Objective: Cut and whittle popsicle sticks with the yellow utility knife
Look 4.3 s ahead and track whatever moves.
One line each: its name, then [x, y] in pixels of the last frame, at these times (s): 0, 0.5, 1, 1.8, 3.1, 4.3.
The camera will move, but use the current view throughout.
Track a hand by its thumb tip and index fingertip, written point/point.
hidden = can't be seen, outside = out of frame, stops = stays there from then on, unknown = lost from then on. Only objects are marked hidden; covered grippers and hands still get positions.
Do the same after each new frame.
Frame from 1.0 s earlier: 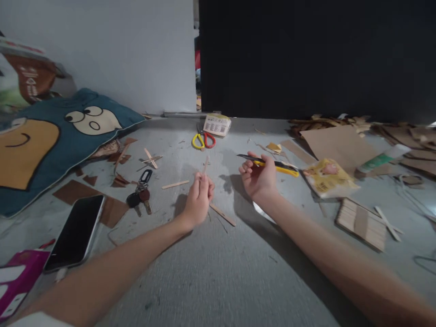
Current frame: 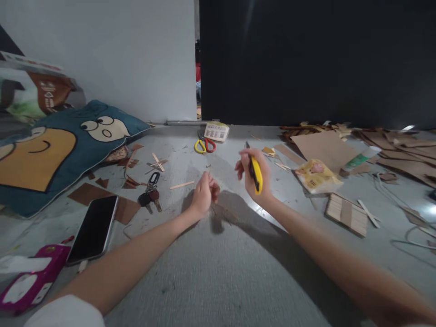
yellow utility knife: [255, 170] [261, 178] [257, 207] [256, 208] [255, 207] [261, 197]
wooden popsicle stick: [208, 174] [212, 170] [221, 175] [227, 177] stops
wooden popsicle stick: [223, 212] [215, 201] hidden hidden hidden hidden
left hand: [211, 169]/[211, 186] [216, 172]/[213, 180] [222, 178]/[223, 188] [225, 184]/[225, 194] [223, 186]/[225, 193] [226, 183]/[224, 193]
right hand: [243, 158]/[239, 159] [248, 174]/[257, 174] [239, 195]/[235, 191] [239, 194]/[232, 185] [236, 193]/[231, 185] [240, 183]/[233, 181]

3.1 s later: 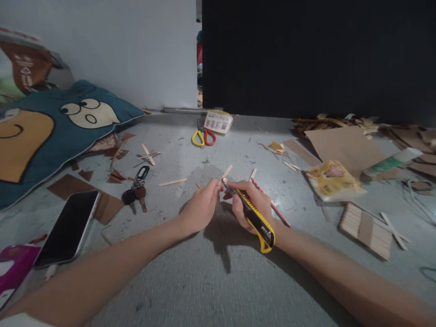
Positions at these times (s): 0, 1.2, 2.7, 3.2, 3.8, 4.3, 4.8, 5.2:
yellow utility knife: [253, 216] [262, 206] [265, 191] [261, 193] [260, 190] [260, 186] [259, 180] [260, 208]
left hand: [219, 187]/[221, 195] [222, 184]/[220, 195] [221, 179]/[223, 190] [218, 176]/[219, 189] [218, 175]/[218, 189] [217, 175]/[217, 189] [218, 176]/[217, 189] [221, 178]/[220, 189]
right hand: [232, 198]/[227, 187] [238, 187]/[230, 182] [241, 179]/[231, 179] [238, 180]/[228, 178] [238, 178]/[228, 177] [238, 175]/[230, 175] [238, 172]/[228, 173] [239, 190]/[232, 180]

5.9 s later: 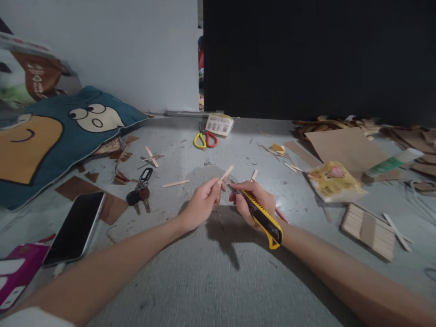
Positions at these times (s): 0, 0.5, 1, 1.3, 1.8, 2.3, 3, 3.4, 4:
yellow utility knife: [260, 214] [258, 217] [257, 217] [256, 216] [257, 217] [258, 216] [257, 210] [275, 200] [270, 204]
right hand: [236, 196]/[231, 189] [234, 198]/[231, 190] [234, 197]/[230, 191] [236, 196]/[231, 191] [235, 197]/[230, 191] [234, 196]/[232, 194] [233, 190]/[232, 190] [245, 184]/[241, 188] [243, 187]/[239, 190]

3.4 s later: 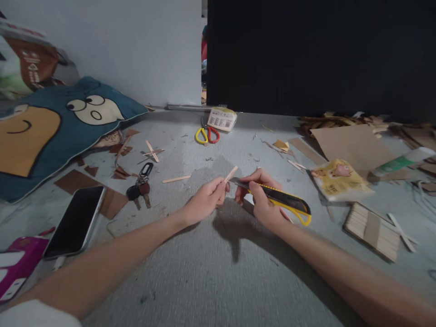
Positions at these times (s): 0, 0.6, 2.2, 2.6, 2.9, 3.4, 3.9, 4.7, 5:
yellow utility knife: [278, 198] [273, 202] [270, 191] [268, 197] [268, 200] [269, 198] [270, 188] [278, 202] [244, 209]
left hand: [229, 182]/[227, 194] [228, 182]/[226, 194] [225, 178]/[224, 190] [222, 173]/[221, 187] [225, 176]/[223, 188] [225, 177]/[224, 189] [223, 176]/[222, 188] [225, 177]/[224, 188] [226, 178]/[225, 188]
right hand: [248, 181]/[243, 185] [246, 183]/[241, 186] [244, 178]/[239, 180] [241, 181]/[235, 183] [243, 181]/[239, 182] [243, 181]/[237, 183] [244, 176]/[239, 179] [249, 182]/[241, 181] [237, 191]/[219, 177]

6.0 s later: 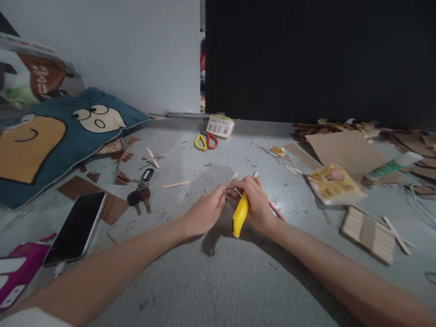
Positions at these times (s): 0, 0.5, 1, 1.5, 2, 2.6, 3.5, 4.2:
yellow utility knife: [240, 213] [239, 214] [236, 216] [223, 216] [224, 201] [238, 205] stops
wooden popsicle stick: [230, 183] [230, 184] [223, 179] [189, 169] [197, 167] [213, 171] stops
wooden popsicle stick: [207, 193] [207, 193] [210, 195] [212, 197] [216, 189] [224, 182] stops
left hand: [227, 195]/[230, 200] [227, 197]/[229, 201] [226, 188]/[224, 197] [195, 168]/[197, 178] [200, 169]/[203, 180] [212, 179]/[214, 189] [211, 181]/[214, 189] [212, 182]/[217, 187]
right hand: [233, 192]/[227, 190] [233, 192]/[228, 195] [231, 195]/[227, 198] [221, 207]/[218, 203] [232, 202]/[223, 198] [230, 193]/[225, 189] [232, 195]/[225, 191] [232, 194]/[225, 193]

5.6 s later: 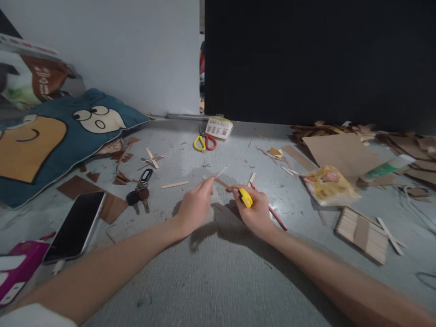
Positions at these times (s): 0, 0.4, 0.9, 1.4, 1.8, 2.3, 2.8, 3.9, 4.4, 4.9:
yellow utility knife: [245, 197] [243, 198] [243, 198] [237, 203] [235, 201] [226, 204] [268, 220] [253, 214] [254, 212] [257, 206]
wooden popsicle stick: [217, 176] [217, 175] [217, 177] [216, 178] [217, 178] [203, 169] [217, 177] [225, 184] stops
left hand: [208, 189]/[217, 188] [211, 187]/[216, 176] [210, 188]/[218, 178] [211, 188]/[217, 180] [213, 187]/[218, 187] [208, 173]/[208, 182] [218, 183]/[217, 192] [221, 193]/[222, 200] stops
right hand: [233, 193]/[226, 195] [232, 195]/[225, 194] [233, 197]/[226, 196] [234, 202]/[225, 199] [236, 208]/[227, 205] [235, 204]/[226, 192] [242, 195]/[238, 192] [231, 196]/[229, 194] [230, 192]/[229, 193] [231, 187]/[229, 188]

